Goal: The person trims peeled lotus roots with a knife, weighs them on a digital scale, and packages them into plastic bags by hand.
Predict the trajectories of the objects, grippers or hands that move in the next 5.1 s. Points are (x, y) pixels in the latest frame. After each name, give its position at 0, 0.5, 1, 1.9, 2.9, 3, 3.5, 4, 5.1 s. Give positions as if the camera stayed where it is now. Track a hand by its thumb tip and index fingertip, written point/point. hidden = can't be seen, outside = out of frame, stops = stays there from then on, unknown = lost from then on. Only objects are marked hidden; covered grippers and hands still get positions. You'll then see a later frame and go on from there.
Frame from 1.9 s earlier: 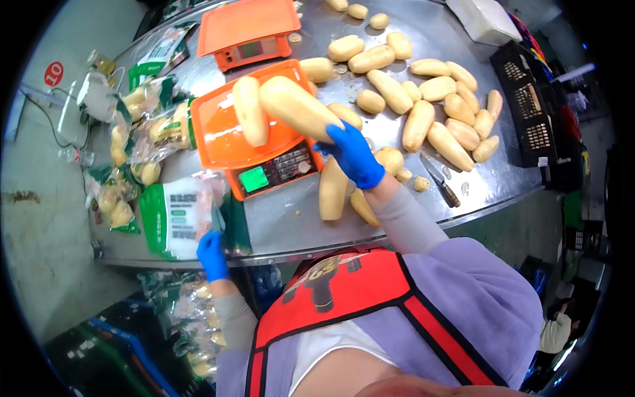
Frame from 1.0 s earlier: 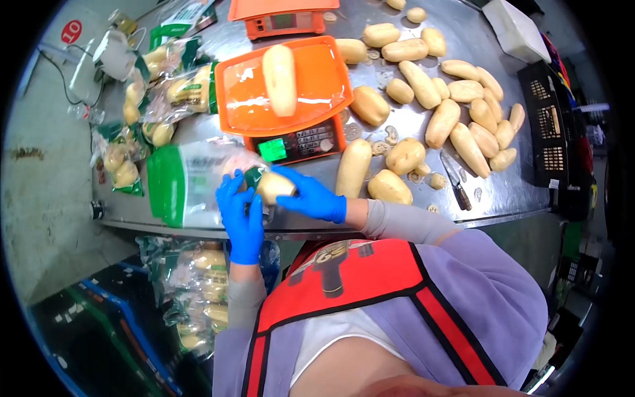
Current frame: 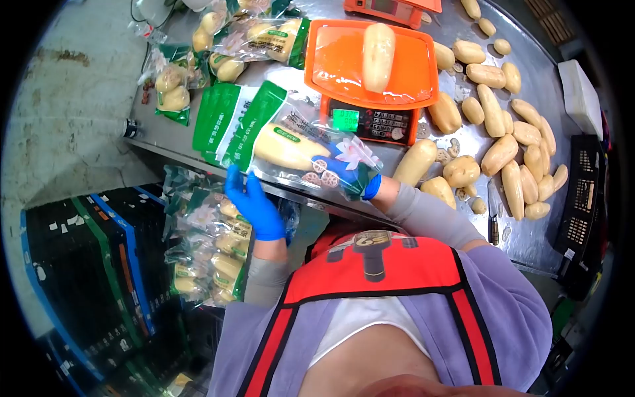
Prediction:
long peeled lotus root: (290, 149) (285, 126) (290, 126) (291, 124) (279, 126) (277, 125) (270, 131) (257, 134) hidden
tapered peeled lotus root: (378, 58) (378, 58) (378, 58) (408, 131) (304, 149) (297, 147) (268, 157) (254, 160) hidden
green and clear printed plastic bag: (298, 144) (283, 148) (292, 142) (294, 141) (286, 145) (282, 145) (271, 152) (256, 155) (211, 256)
left hand: (249, 176)/(233, 167) (258, 162)/(259, 162) (257, 146)/(260, 141) (267, 155)/(279, 155) (312, 179)/(319, 180) (309, 181)/(317, 177) (309, 188)/(317, 182) (275, 165)/(286, 163) (182, 256)/(171, 263)
right hand: (315, 160)/(303, 145) (305, 144)/(290, 135) (311, 157)/(306, 138) (427, 137)/(430, 103) (339, 174)/(325, 167) (328, 177)/(317, 167) (311, 181)/(303, 171) (302, 195)/(285, 188) (361, 172)/(351, 159)

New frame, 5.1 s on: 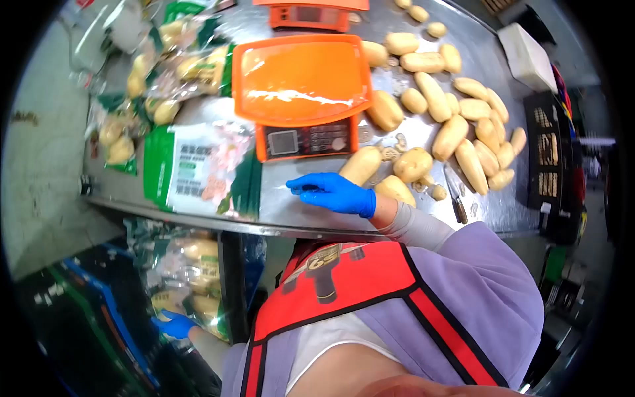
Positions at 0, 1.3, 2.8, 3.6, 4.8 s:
thick peeled lotus root: (474, 109) (486, 99) (355, 169) (303, 59) (305, 69)
small peeled lotus root: (501, 179) (501, 179) (501, 179) (501, 179) (500, 164)
left hand: (162, 308)/(154, 317) (193, 196)/(172, 186) (336, 185)/(323, 150) (235, 187)/(218, 172) (239, 189)/(224, 175)
right hand: (305, 197)/(293, 185) (475, 98)/(484, 84) (396, 161)/(397, 129) (302, 81)/(320, 40) (492, 163)/(505, 167)

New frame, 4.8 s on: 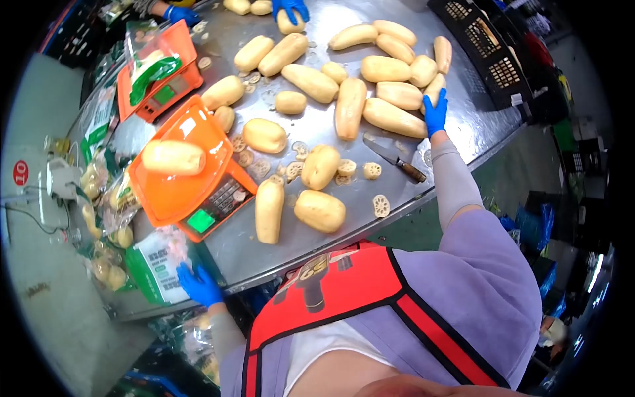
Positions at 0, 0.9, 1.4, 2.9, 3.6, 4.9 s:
thick peeled lotus root: (174, 158) (174, 158) (174, 158) (166, 164) (220, 273) (260, 223)
medium peeled lotus root: (385, 68) (385, 68) (338, 53) (174, 135) (168, 167) (168, 167)
small peeled lotus root: (434, 91) (406, 67) (399, 62) stops
pinkish peeled lotus root: (400, 95) (368, 80) (362, 80) stops
left hand: (199, 268)/(182, 264) (198, 268)/(182, 264) (198, 269)/(182, 264) (178, 162)/(140, 159) (239, 294)/(202, 268) (260, 253)/(253, 218)
right hand: (423, 96)/(443, 90) (398, 81)/(411, 62) (344, 65)/(329, 38) (158, 140)/(166, 107) (156, 140)/(159, 120) (278, 214)/(275, 204)

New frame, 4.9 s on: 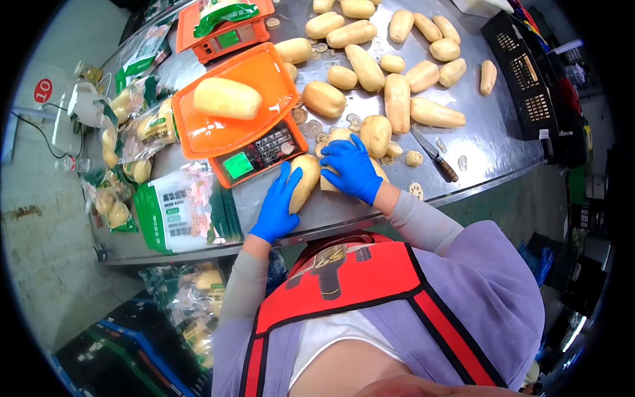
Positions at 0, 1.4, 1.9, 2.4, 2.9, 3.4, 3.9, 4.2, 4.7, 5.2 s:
medium peeled lotus root: (227, 98) (227, 98) (227, 98) (227, 98) (227, 98) (226, 95) (355, 38) (415, 39) (409, 44) (409, 44)
plump oval peeled lotus root: (323, 99) (303, 148) (303, 162) (307, 159) (306, 151) (252, 167) (225, 183) (226, 162) (215, 171) (217, 155)
stout peeled lotus root: (323, 4) (323, 4) (323, 4) (323, 4) (323, 4) (323, 4) (323, 4) (323, 4) (323, 8) (333, 13)
left hand: (294, 211)/(299, 172) (280, 142)/(300, 134) (284, 152)/(299, 145) (312, 173)/(301, 147) (325, 167)/(301, 130) (238, 169)/(244, 154) (209, 188)/(216, 170) (220, 174)/(222, 150) (217, 180)/(204, 168) (222, 159)/(204, 153)
right hand: (325, 173)/(324, 164) (319, 130)/(310, 128) (355, 135)/(357, 109) (332, 184)/(318, 131) (355, 153)/(346, 122) (236, 125)/(217, 83) (355, 42)/(364, 27) (406, 41)/(424, 36) (318, 7)/outside outside

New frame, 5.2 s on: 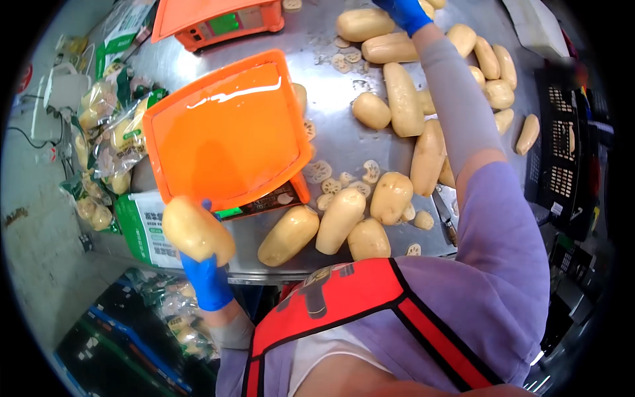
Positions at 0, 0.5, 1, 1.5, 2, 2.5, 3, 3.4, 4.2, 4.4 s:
green and clear printed plastic bag: (154, 230) (154, 230) (154, 230) (154, 230) (163, 237) (159, 237) (160, 244) (147, 263) (159, 293) (147, 289)
plump oval peeled lotus root: (198, 231) (194, 155) (195, 154) (195, 161) (183, 152) (167, 196) (203, 261) (200, 269) (182, 262) (172, 259)
stout peeled lotus root: (384, 17) (417, 68) (237, 123) stops
left hand: (204, 245)/(183, 208) (223, 159)/(165, 140) (222, 159)/(162, 141) (213, 255)/(193, 248) (194, 252)/(188, 245) (190, 250)/(192, 248) (179, 259)/(177, 250) (183, 267)/(180, 265) (214, 292)/(214, 293) (199, 288)/(199, 290)
right hand: outside (389, 115)/(383, 75) (243, 160)/(256, 102) (287, 194)/(287, 163) (192, 173)/(188, 130) (182, 228)/(172, 176) (219, 276)/(200, 244) (219, 278)/(189, 261) (208, 269)/(194, 266) (194, 263)/(181, 258)

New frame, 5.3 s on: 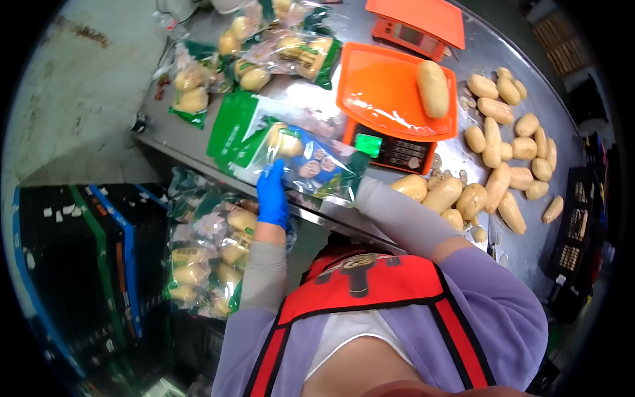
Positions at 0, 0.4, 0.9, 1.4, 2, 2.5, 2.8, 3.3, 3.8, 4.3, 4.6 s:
green and clear printed plastic bag: (296, 159) (299, 160) (306, 163) (306, 163) (303, 162) (295, 163) (285, 161) (284, 160) (286, 160) (267, 169) (259, 191)
plump oval peeled lotus root: (283, 142) (288, 136) (298, 139) (298, 139) (293, 137) (281, 138) (274, 136) (272, 139) (274, 138) (258, 144) (253, 170)
stout peeled lotus root: (433, 89) (433, 89) (408, 130) (398, 199) (377, 198) (289, 169) (273, 163) (269, 166) (271, 165) (256, 172) (239, 185)
left hand: (278, 163)/(284, 163) (272, 154)/(276, 151) (342, 194)/(301, 158) (385, 210)/(376, 170) (306, 193)/(308, 196) (320, 205)/(325, 211) (318, 203)/(324, 212) (322, 206)/(327, 216) (263, 173)/(268, 179) (276, 181)/(296, 180) (249, 201)/(263, 197)
right hand: (326, 135)/(303, 136) (423, 124)/(424, 113) (414, 134)/(422, 95) (435, 207)/(428, 156) (389, 211)/(388, 185) (312, 170)/(298, 165) (302, 161)/(288, 162) (304, 165)/(290, 165) (297, 176)/(285, 174) (283, 199)/(276, 191) (282, 253)/(270, 237)

